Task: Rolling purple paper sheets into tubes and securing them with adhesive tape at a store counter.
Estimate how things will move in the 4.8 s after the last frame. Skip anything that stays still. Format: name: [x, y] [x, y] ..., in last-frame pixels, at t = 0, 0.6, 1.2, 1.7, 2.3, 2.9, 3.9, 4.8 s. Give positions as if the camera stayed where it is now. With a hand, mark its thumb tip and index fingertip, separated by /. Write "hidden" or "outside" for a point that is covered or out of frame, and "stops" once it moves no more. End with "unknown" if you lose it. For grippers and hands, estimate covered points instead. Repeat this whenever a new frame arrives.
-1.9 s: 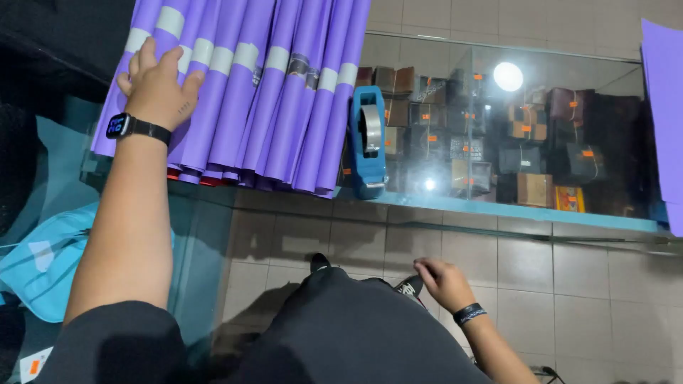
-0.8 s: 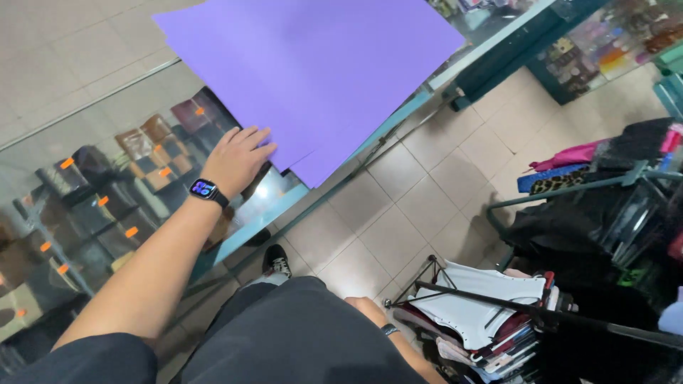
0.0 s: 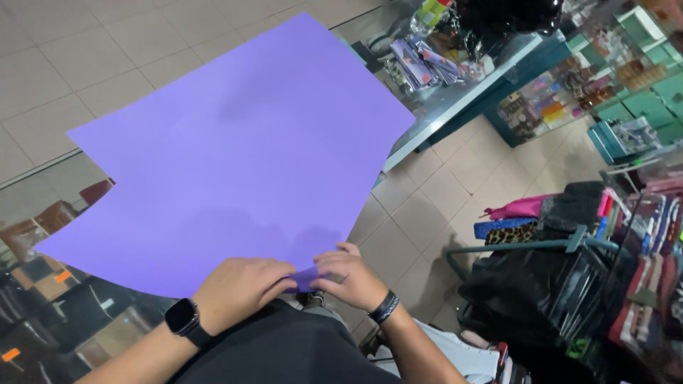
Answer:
purple paper sheet: [208, 192] [208, 164] [230, 163] [256, 160] [255, 143] [218, 152] [236, 163] [217, 179]
left hand: [293, 285]/[292, 279] [286, 251]/[268, 230] [285, 218]/[281, 218] [287, 180]/[277, 171] [271, 202]/[277, 166] [282, 199]/[272, 177] [295, 203]/[283, 197] [285, 217]/[273, 213]
right hand: [312, 283]/[313, 273] [376, 172]/[373, 173] [378, 154]/[402, 118] [326, 200]/[313, 170] [321, 187]/[317, 172] [333, 161]/[319, 148] [323, 166]/[313, 154] [308, 162]/[301, 149]

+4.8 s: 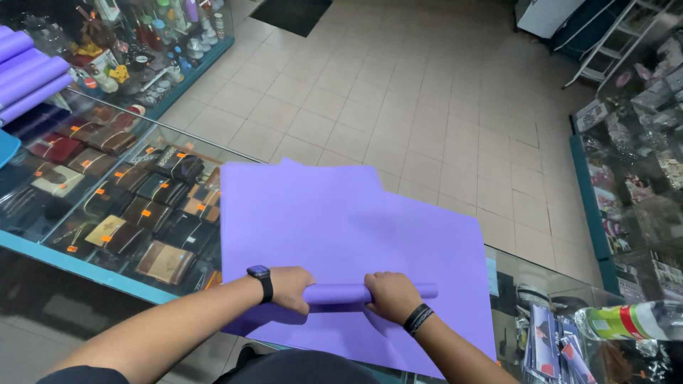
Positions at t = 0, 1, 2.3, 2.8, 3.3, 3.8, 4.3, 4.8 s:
purple paper sheet: [320, 251] [313, 261] [302, 269] [284, 260] [265, 251] [242, 246] [225, 280] outside
left hand: [306, 313]/[305, 301] [294, 316]/[288, 305] [284, 293]/[287, 278] [269, 281]/[272, 266] [244, 273]/[246, 258] [223, 267]/[224, 251] [215, 297]/[215, 282] outside
right hand: [369, 303]/[374, 288] [361, 298]/[369, 284] [358, 304]/[360, 289] [360, 289]/[364, 274] [351, 283]/[361, 267] [337, 278]/[343, 264] [315, 294]/[320, 279] [272, 338]/[280, 315]

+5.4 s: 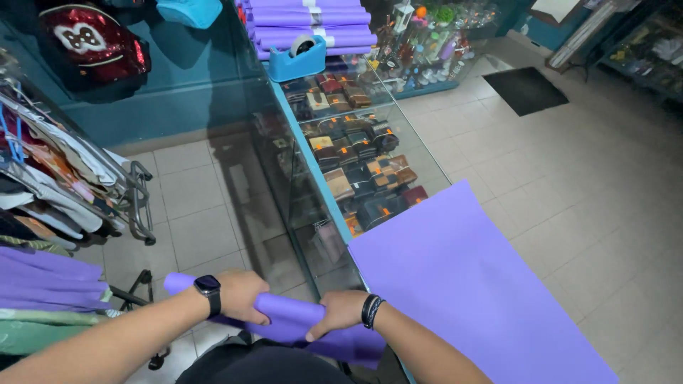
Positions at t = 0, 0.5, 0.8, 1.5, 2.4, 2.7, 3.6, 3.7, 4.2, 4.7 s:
purple paper sheet: [280, 310] [282, 316] [275, 347] outside outside outside [357, 307] [339, 287] [293, 223] [293, 138]
printed paper strip with white back: outside outside outside outside outside outside [355, 317] [336, 292] [288, 220] [291, 140]
left hand: [268, 324]/[255, 304] [266, 331]/[259, 315] [251, 355]/[247, 338] outside outside outside [347, 341]/[351, 318] [335, 319]/[339, 298] [289, 217]/[284, 232] [288, 139]/[282, 148]
right hand: [307, 341]/[330, 328] [283, 331]/[302, 324] [258, 357]/[280, 353] outside outside outside [358, 314]/[363, 307] [341, 293]/[344, 283] [290, 214]/[294, 207] [295, 148]/[297, 146]

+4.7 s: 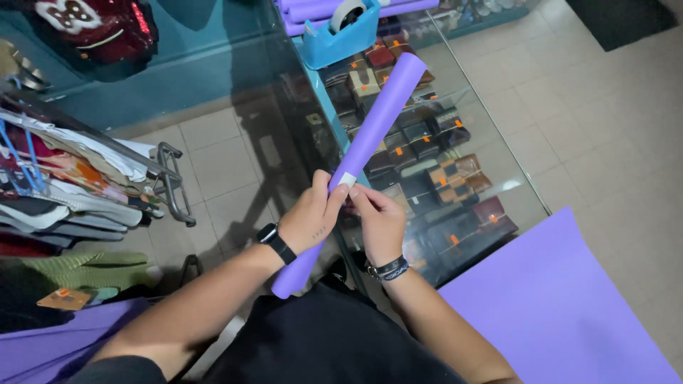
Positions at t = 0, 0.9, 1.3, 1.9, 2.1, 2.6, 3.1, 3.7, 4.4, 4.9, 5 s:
purple paper sheet: [348, 177] [378, 103] [342, 80] [301, 68] [306, 61] [327, 38] [288, 6] [282, 24] [304, 29] [306, 19] [306, 20]
printed paper strip with white back: [347, 182] [362, 90] [330, 76] [292, 67] [295, 62] [311, 41] [273, 8] [268, 20] [291, 30] [289, 19] [290, 19]
piece of clear adhesive tape: hidden hidden hidden hidden hidden hidden hidden hidden [315, 63] [298, 45] [291, 37]
left hand: [344, 186]/[333, 189] [364, 105]/[380, 76] [324, 77]/[325, 57] [282, 78]/[287, 72] [288, 77]/[288, 60] [311, 48]/[316, 45] [274, 20]/[277, 20] [265, 30]/[276, 28] [285, 28]/[301, 39] [284, 20]/[301, 29] [285, 21]/[302, 31]
right hand: [351, 189]/[353, 183] [370, 103]/[375, 98] [337, 82]/[342, 89] [309, 72]/[303, 82] [303, 72]/[307, 76] [315, 54]/[318, 52] [308, 29]/[312, 34] [329, 46]/[327, 50] [317, 64]/[313, 70] [294, 52]/[295, 56] [287, 46]/[290, 46]

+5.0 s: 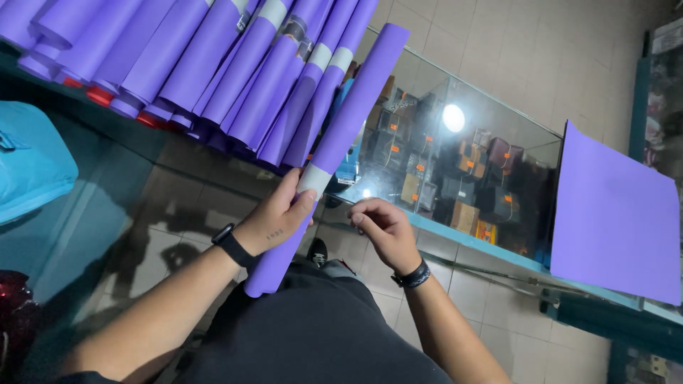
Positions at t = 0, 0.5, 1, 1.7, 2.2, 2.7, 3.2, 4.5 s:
purple paper sheet: [323, 165] [384, 174] [452, 192] [516, 225] [529, 223] [519, 143] [478, 166] [430, 263]
printed paper strip with white back: [313, 181] [374, 183] [447, 197] [518, 222] [528, 222] [523, 151] [492, 197] [442, 266]
piece of clear adhesive tape: [341, 202] [392, 197] hidden hidden hidden hidden hidden hidden
left hand: [318, 192]/[316, 173] [377, 199]/[370, 177] [446, 206]/[445, 195] [518, 228]/[515, 218] [531, 232]/[525, 209] [540, 166]/[527, 160] [524, 17]/outside [301, 162]/[320, 201]
right hand: [353, 216]/[352, 213] [404, 198]/[395, 195] [472, 204]/[497, 185] [535, 234]/[529, 217] [526, 248]/[547, 192] [484, 244]/[455, 209] [494, 250]/[462, 227] [591, 261]/[526, 244]

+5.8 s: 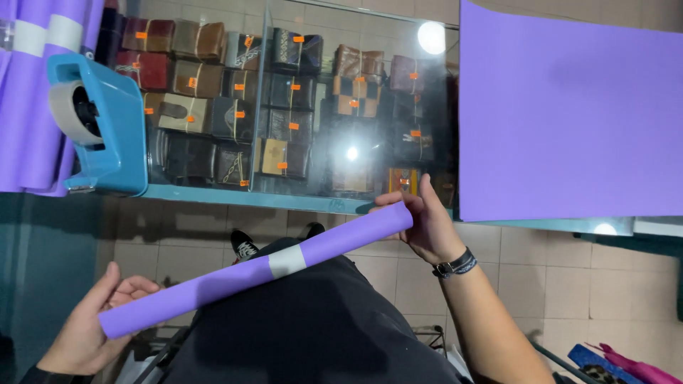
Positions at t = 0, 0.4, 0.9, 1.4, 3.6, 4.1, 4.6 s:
purple paper sheet: [265, 269] [252, 246] [171, 216] [52, 184] hidden hidden hidden
printed paper strip with white back: [286, 261] [280, 236] [197, 203] [62, 171] hidden hidden hidden
left hand: [112, 264]/[151, 289] [32, 270]/[126, 272] outside/[23, 240] outside unknown
right hand: [428, 176]/[377, 202] [365, 182]/[366, 182] [329, 133]/[332, 150] [186, 37]/[180, 25] [366, 295]/[372, 296] [372, 297]/[363, 305] [405, 325]/[396, 334]

